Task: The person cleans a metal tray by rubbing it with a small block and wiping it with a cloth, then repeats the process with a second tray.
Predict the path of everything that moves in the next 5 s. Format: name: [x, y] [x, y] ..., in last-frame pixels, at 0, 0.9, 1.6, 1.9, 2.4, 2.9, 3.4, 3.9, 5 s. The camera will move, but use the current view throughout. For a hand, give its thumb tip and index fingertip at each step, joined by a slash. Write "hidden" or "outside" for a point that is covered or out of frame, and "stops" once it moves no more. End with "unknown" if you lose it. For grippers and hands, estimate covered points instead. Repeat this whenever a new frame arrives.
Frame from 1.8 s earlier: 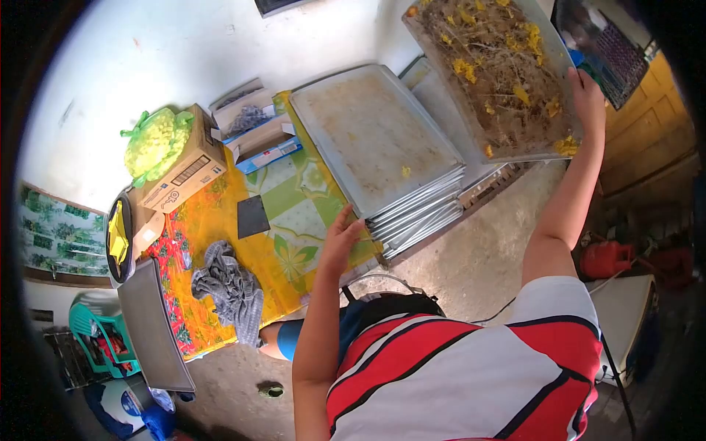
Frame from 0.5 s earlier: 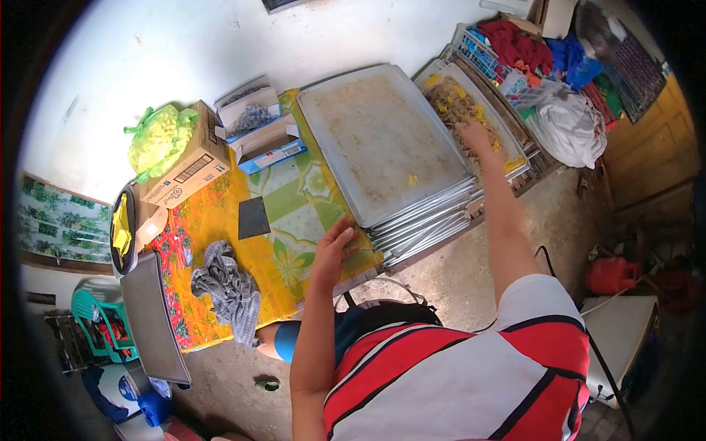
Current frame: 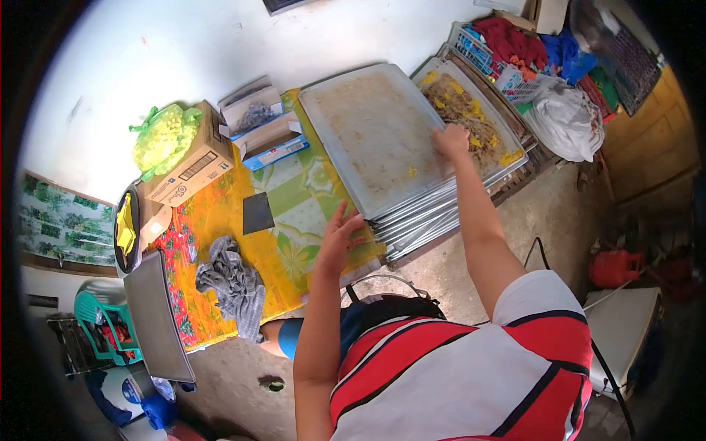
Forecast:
stained metal baking tray: [377, 137] [392, 154] [225, 247] [196, 323] [215, 365] [246, 344] [243, 331] [241, 339] [241, 338]
dark flat scraper block: [258, 213] [258, 213] [258, 213] [258, 213] [258, 213] [251, 213] [253, 206] [256, 198] [213, 295]
crumpled grey cloth: [233, 283] [233, 283] [233, 283] [233, 283] [219, 279] [194, 231] stops
left hand: [358, 217]/[346, 204] [370, 234]/[368, 219] [234, 363]/[233, 327] [223, 404]/[216, 386] outside/[239, 426] [243, 415]/[240, 397] [255, 411]/[255, 393] [277, 400]/[263, 397] [271, 402]/[258, 398]
right hand: [433, 129]/[448, 128] [472, 149]/[471, 157] [303, 222]/[306, 217] [245, 316]/[245, 306] [223, 287]/[212, 278] [253, 230]/[257, 197] [253, 219]/[260, 184] [256, 207]/[262, 183] [216, 301]/[206, 280]

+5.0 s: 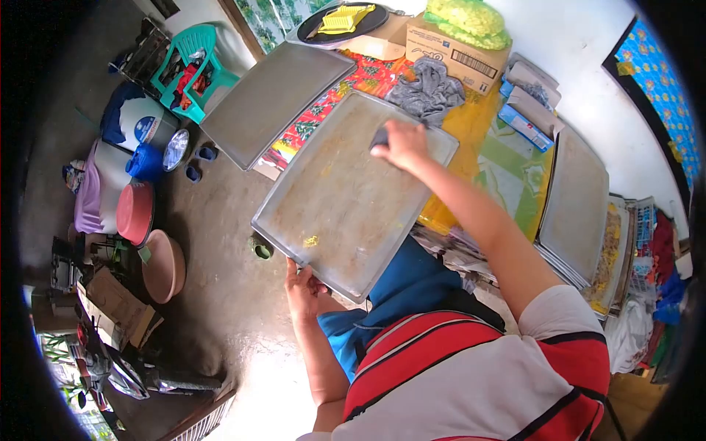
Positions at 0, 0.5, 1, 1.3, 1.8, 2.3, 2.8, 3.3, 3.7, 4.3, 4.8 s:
stained metal baking tray: [353, 194] [350, 194] [348, 191] [352, 188] [351, 188] [351, 187] [354, 185] [351, 189] [360, 170] [355, 177] [352, 176]
dark flat scraper block: [381, 140] [393, 121] [428, 124] [395, 163] [421, 142] [426, 120] [353, 113] [349, 107] [236, 211] [304, 151] [349, 94]
left hand: [309, 268]/[293, 251] [310, 266]/[294, 250] [321, 274]/[298, 252] [325, 274]/[299, 252] [326, 275]/[303, 254] [323, 276]/[294, 254] [322, 277]/[294, 256] [321, 280]/[294, 258] [332, 267]/[320, 247] [332, 268]/[309, 248] [330, 267]/[302, 247]
right hand: [380, 146]/[395, 125] [377, 138]/[394, 122] [418, 127]/[443, 115] [396, 178]/[406, 146] [405, 156]/[425, 140] [419, 126]/[442, 113] [351, 127]/[364, 105] [342, 123]/[357, 107] [242, 228]/[244, 200] [304, 158]/[315, 140] [345, 105]/[359, 84]

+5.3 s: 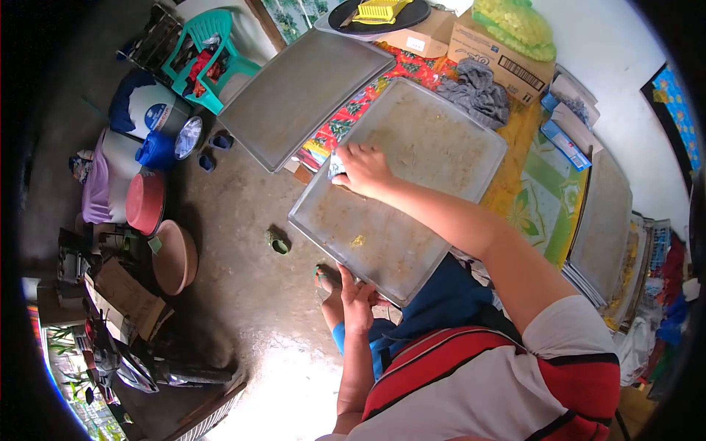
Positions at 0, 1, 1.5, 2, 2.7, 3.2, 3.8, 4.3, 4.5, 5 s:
dark flat scraper block: [336, 166] [453, 107] [361, 187] [305, 242] [288, 258] [493, 137] [422, 208] [456, 181] [436, 202] [456, 171]
left hand: [371, 287]/[339, 263] [375, 286]/[349, 263] [375, 287]/[351, 263] [381, 283]/[382, 272] [384, 285]/[379, 269] [385, 287]/[363, 264] [383, 286]/[364, 263] [383, 284]/[363, 263] stops
right hand: [338, 179]/[345, 152] [443, 110]/[464, 96] [361, 200]/[372, 172] [305, 254]/[309, 225] [305, 254]/[296, 246] [485, 130]/[507, 118] [422, 228]/[434, 201] [450, 192]/[466, 172] [433, 214]/[449, 192] [453, 180]/[471, 162]

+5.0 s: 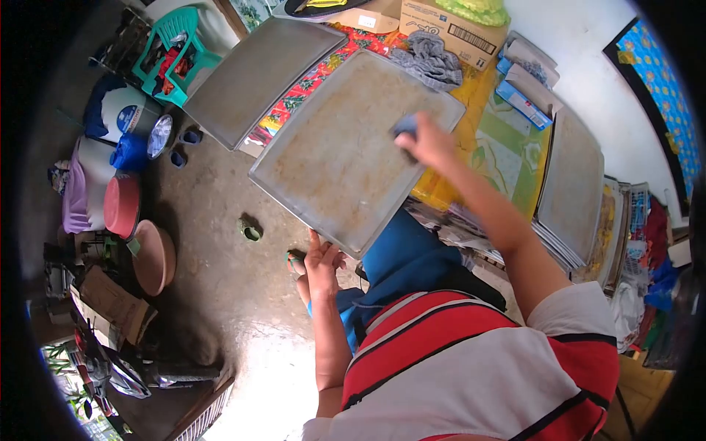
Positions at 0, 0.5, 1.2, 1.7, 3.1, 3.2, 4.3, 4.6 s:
dark flat scraper block: [405, 131] [345, 181] [349, 169] [414, 115] [426, 72] [416, 69] [344, 82] [296, 123]
left hand: [336, 244]/[315, 224] [334, 243]/[326, 228] [332, 241]/[332, 230] [338, 248]/[329, 229] [347, 252]/[329, 232] [349, 250]/[331, 230] [344, 253]/[324, 233] [343, 254]/[325, 234]
right hand: [403, 140]/[420, 122] [350, 194]/[358, 167] [348, 183]/[362, 158] [407, 120]/[426, 105] [418, 72]/[441, 62] [409, 68]/[432, 59] [337, 84]/[358, 70] [292, 129]/[306, 104]

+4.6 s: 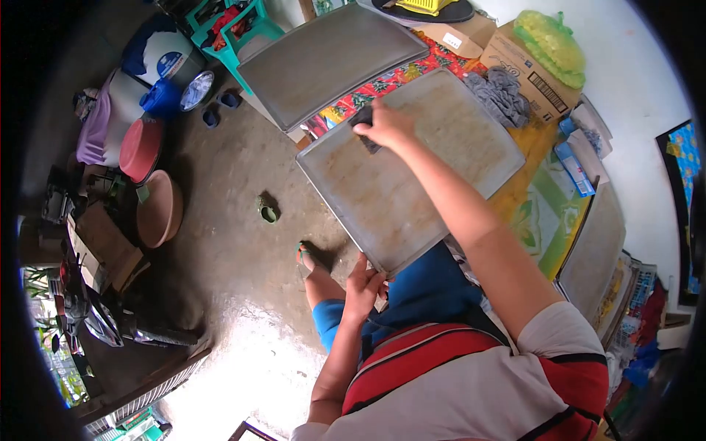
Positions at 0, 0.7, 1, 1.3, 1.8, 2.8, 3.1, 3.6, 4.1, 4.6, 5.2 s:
stained metal baking tray: [407, 169] [413, 164] [412, 166] [412, 165] [410, 169] [414, 169] [415, 170] [416, 171] [416, 169] [416, 168] [421, 164]
dark flat scraper block: [363, 125] [276, 185] [265, 193] [288, 213] [354, 129] [400, 175] [388, 185] [433, 163] [443, 177] [494, 171] [517, 151]
left hand: [381, 274]/[365, 248] [378, 268]/[359, 241] [378, 268]/[362, 242] [379, 270]/[361, 243] [379, 269]/[359, 244] [379, 273]/[373, 252] [380, 280]/[383, 266] stops
right hand: [358, 130]/[378, 108] [281, 197]/[288, 164] [286, 202]/[273, 182] [298, 217]/[286, 203] [350, 134]/[370, 109] [390, 186]/[411, 167] [379, 197]/[400, 171] [424, 169]/[450, 149] [431, 192]/[458, 171] [482, 172]/[507, 161] [507, 153]/[531, 146]

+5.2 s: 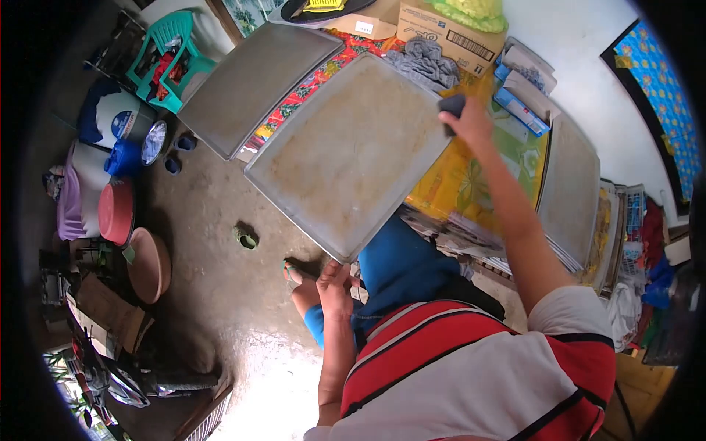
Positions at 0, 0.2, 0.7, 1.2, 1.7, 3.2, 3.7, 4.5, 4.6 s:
dark flat scraper block: [451, 110] [386, 162] [407, 147] [448, 114] [390, 158] [403, 69] [377, 60] [327, 100] [316, 107]
left hand: [346, 264]/[347, 257] [346, 265]/[346, 258] [347, 266]/[346, 256] [330, 265]/[331, 256] [343, 265]/[344, 257] [341, 262]/[317, 243] stops
right hand: [441, 116]/[464, 102] [384, 177]/[404, 147] [401, 163]/[420, 137] [438, 121]/[460, 102] [386, 173]/[407, 143] [397, 75]/[419, 57] [370, 64]/[391, 41] [318, 106]/[339, 82] [310, 118]/[327, 88]

